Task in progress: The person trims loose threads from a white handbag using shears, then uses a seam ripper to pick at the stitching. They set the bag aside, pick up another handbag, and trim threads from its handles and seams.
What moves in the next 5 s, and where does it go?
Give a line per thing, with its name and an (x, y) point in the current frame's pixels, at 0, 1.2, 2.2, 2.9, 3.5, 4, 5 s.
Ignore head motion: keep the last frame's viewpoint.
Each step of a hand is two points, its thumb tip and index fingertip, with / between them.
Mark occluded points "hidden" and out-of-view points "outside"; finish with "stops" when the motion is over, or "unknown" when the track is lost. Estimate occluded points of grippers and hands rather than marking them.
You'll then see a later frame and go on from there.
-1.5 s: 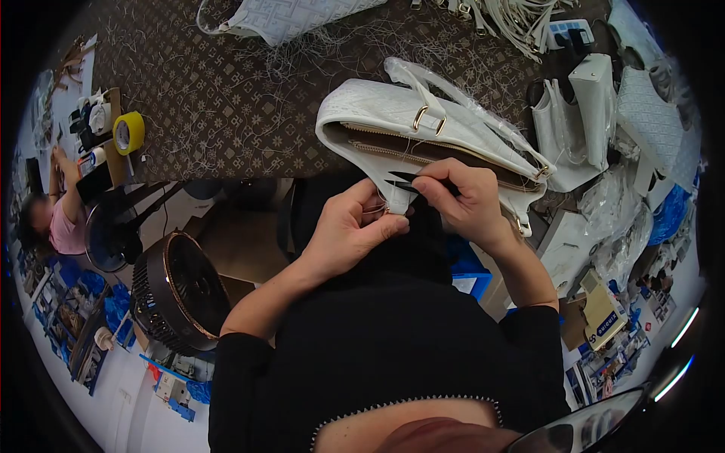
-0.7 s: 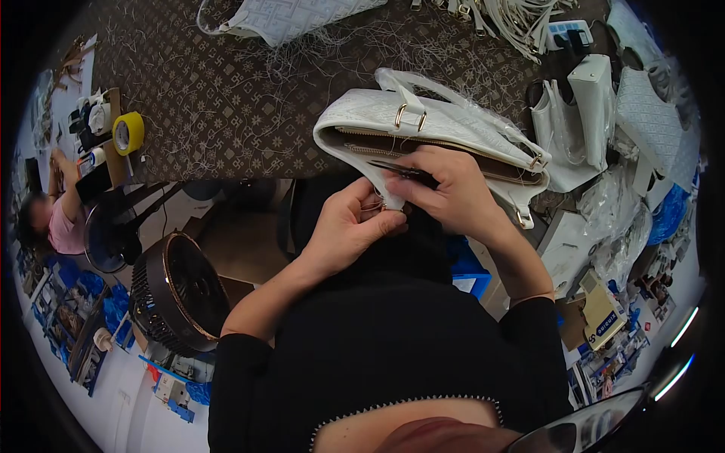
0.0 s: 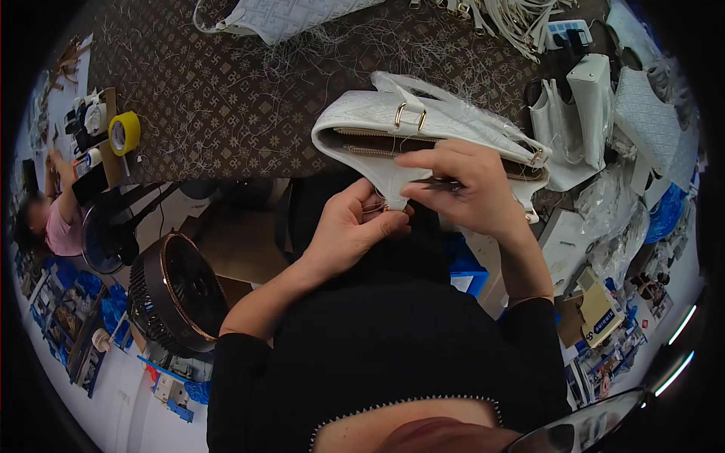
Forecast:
white handbag with gold buckles: (425, 134) (430, 138) (424, 136) (425, 132) (413, 128) stops
black thread snips: (439, 183) (427, 196) (425, 195) (427, 193) (445, 173) (431, 164) (400, 173)
left hand: (403, 214)/(404, 186) (402, 221)/(404, 190) (398, 215)/(400, 182) (399, 213)/(402, 179) (388, 205)/(390, 178) stops
right hand: (412, 190)/(411, 171) (425, 204)/(441, 206) (422, 207)/(425, 201) (418, 201)/(424, 196) (435, 184)/(441, 175) (403, 179)/(404, 174) (389, 201)/(394, 185)

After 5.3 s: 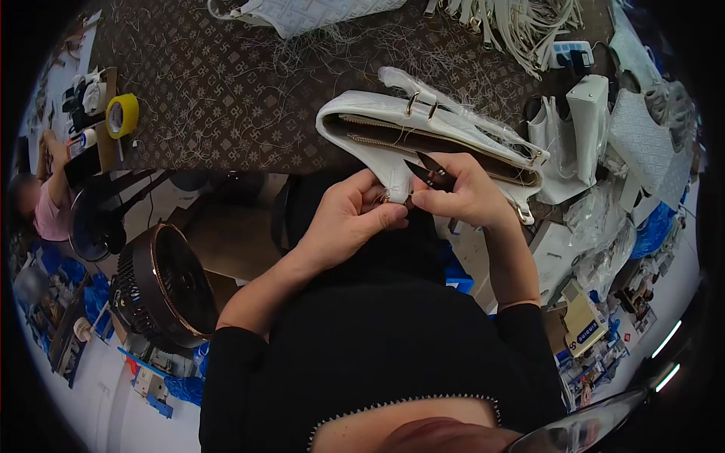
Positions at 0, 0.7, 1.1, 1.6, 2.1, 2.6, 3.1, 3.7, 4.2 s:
white handbag with gold buckles: (428, 135) (435, 136) (393, 125) (383, 127) (391, 119) (383, 118) stops
black thread snips: (432, 174) (582, 277) (539, 174) (503, 177) (485, 211) (467, 210) (464, 208) (463, 207) (559, 220)
left hand: (405, 208)/(408, 177) (404, 209)/(406, 178) (303, 166)/(308, 142) (445, 209)/(430, 206) (453, 215)/(451, 198) stops
right hand: (415, 200)/(424, 193) (565, 307)/(544, 314) (510, 172)/(515, 147) (481, 166)/(482, 154) (503, 215)/(491, 208) (480, 216)/(465, 197) (478, 214)/(466, 198) (469, 215)/(476, 191) (538, 215)/(530, 200)

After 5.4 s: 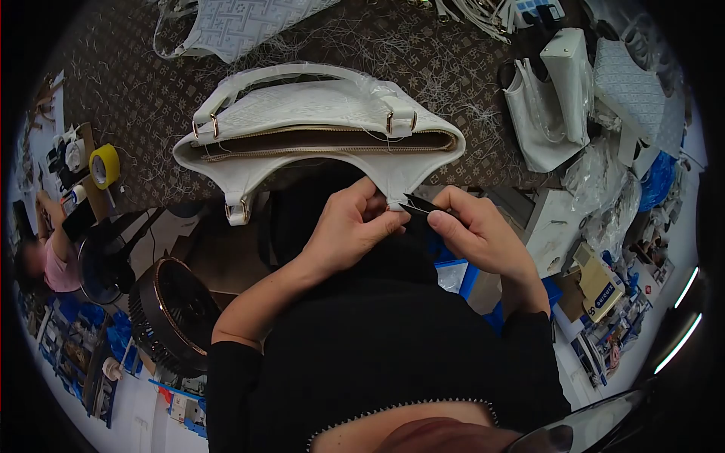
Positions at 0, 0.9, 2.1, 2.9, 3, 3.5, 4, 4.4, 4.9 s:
white handbag with gold buckles: (319, 129) (318, 128) (321, 124) (322, 119) (322, 120) (318, 112) (338, 123) (363, 106) (321, 108)
black thread snips: (425, 208) (415, 204) (459, 192) (512, 165) (563, 154) (476, 113) (476, 115) (481, 97) (473, 90)
left hand: (402, 214)/(405, 191) (401, 212)/(401, 191) (406, 208)/(409, 183) (410, 206)/(411, 178) (409, 206)/(410, 178) (396, 175)/(371, 139) (404, 48)/(410, 86) (352, 91)/(378, 62) (426, 154)/(435, 116)
right hand: (434, 217)/(437, 221) (420, 214)/(424, 212) (432, 202)/(438, 186) (484, 170)/(484, 176) (541, 159)/(536, 169) (450, 114)/(449, 100) (456, 114)/(447, 111) (461, 91)/(453, 97) (464, 88)/(457, 97)

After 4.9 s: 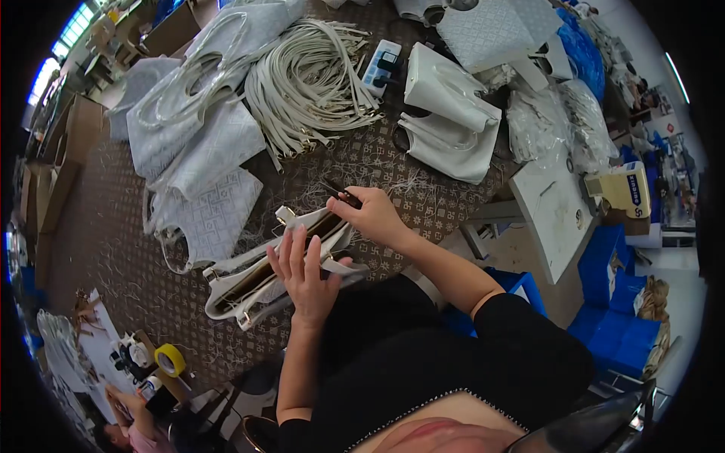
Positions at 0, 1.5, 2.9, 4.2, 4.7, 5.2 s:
white handbag with gold buckles: (272, 270) (301, 252) (267, 255) (286, 268) (294, 253) (300, 264)
black thread snips: (343, 196) (274, 162) (305, 185) (281, 274) (275, 295) (346, 184)
left hand: (341, 256)/(317, 237) (229, 318)/(205, 287) (195, 253)/(227, 265) (224, 262)/(258, 273) (232, 266)/(265, 281) (229, 266)/(264, 278)
right hand: (333, 203)/(342, 207) (266, 181)/(277, 189) (286, 199)/(300, 203) (277, 279)/(269, 269) (282, 286)/(268, 285) (324, 199)/(324, 185)

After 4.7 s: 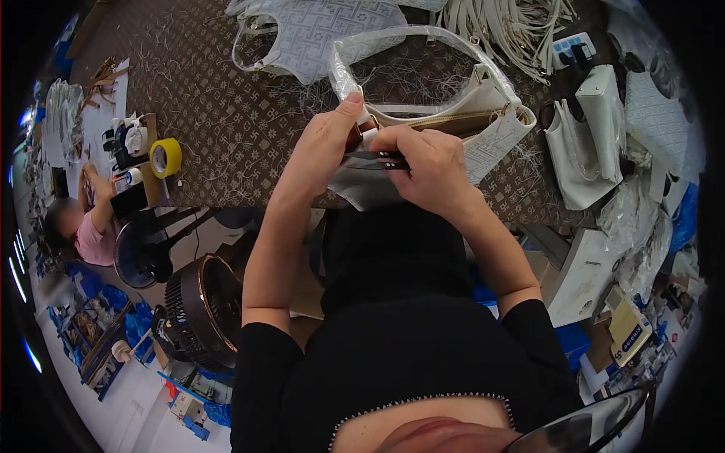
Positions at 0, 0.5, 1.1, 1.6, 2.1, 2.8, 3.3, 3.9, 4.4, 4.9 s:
white handbag with gold buckles: (436, 134) (441, 146) (407, 134) (411, 130) (430, 156) (238, 169) (237, 177) stops
black thread snips: (381, 161) (546, 125) (531, 103) (531, 104) (548, 128) (538, 145) hidden hidden (584, 174) (540, 126)
white handbag with plastic-wrapped handles: outside outside outside outside outside outside outside outside (345, 23) (397, 152)
left hand: (356, 91)/(377, 136) (346, 89)/(374, 132) (492, 120)/(489, 100) (489, 132)/(488, 125) (382, 178)/(357, 87) (213, 151)/(182, 139) outside unknown
right hand: (393, 157)/(384, 145) (520, 117)/(520, 103) (508, 96)/(499, 93) (509, 99)/(499, 96) (522, 127)/(506, 128) (527, 131)/(513, 125) (478, 184)/(481, 175) (515, 188)/(514, 179) (583, 162)/(573, 143) (533, 117)/(513, 106)

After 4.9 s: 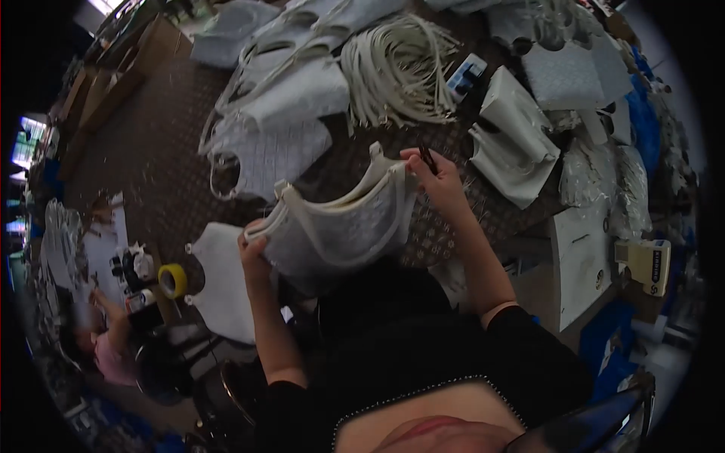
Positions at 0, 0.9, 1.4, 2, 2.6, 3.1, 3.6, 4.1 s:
black thread snips: (427, 159) (436, 226) (453, 241) (375, 255) (372, 255) (374, 255) (367, 254) hidden
white handbag with plastic-wrapped handles: (338, 226) (331, 240) (348, 243) (358, 227) (357, 225) (353, 225) (350, 224) (348, 231)
left hand: (257, 241)/(266, 220) (283, 210)/(299, 216) (325, 225)/(340, 231) (343, 233)/(356, 236) (343, 234)/(355, 236) (342, 232)/(355, 235) stops
right hand: (416, 156)/(404, 157) (420, 239)/(410, 228) (445, 249)/(439, 231) (374, 262)/(382, 255) (371, 263)/(379, 255) (377, 262)/(384, 254) (369, 260)/(376, 253) (413, 229)/(419, 222)

